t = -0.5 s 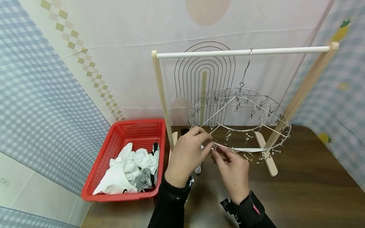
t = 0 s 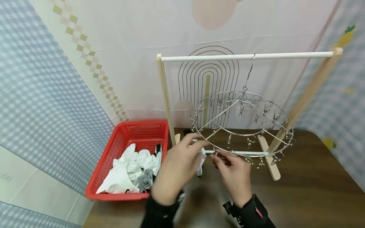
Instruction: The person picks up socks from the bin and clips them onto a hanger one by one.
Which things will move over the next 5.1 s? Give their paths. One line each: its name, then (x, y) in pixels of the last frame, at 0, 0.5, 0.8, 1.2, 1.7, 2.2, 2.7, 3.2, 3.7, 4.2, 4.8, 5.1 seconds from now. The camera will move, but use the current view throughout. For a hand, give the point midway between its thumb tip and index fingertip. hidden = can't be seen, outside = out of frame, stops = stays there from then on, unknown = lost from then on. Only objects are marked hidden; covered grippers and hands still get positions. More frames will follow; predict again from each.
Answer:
white sock with black swoosh: (120, 181) (126, 183) (129, 184) (188, 185) (208, 180) (210, 180) (210, 180) (210, 179) (211, 182) (209, 181) (208, 178) (208, 177)
right hand: (216, 151) (215, 152) (215, 154) (215, 156) (216, 157) (217, 159) (218, 158) (218, 159) (220, 158) (218, 158) (215, 159) (214, 161)

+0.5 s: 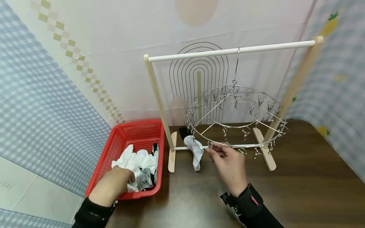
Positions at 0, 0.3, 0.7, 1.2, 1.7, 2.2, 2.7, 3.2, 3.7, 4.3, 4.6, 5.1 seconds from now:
white sock with black swoosh: (125, 183) (128, 184) (183, 179) (203, 173) (205, 174) (205, 173) (205, 173) (206, 175) (204, 174) (202, 172) (203, 171) (197, 167)
right hand: (210, 147) (210, 149) (210, 150) (211, 151) (212, 153) (212, 152) (212, 153) (214, 152) (213, 153) (210, 153) (209, 155) (232, 149)

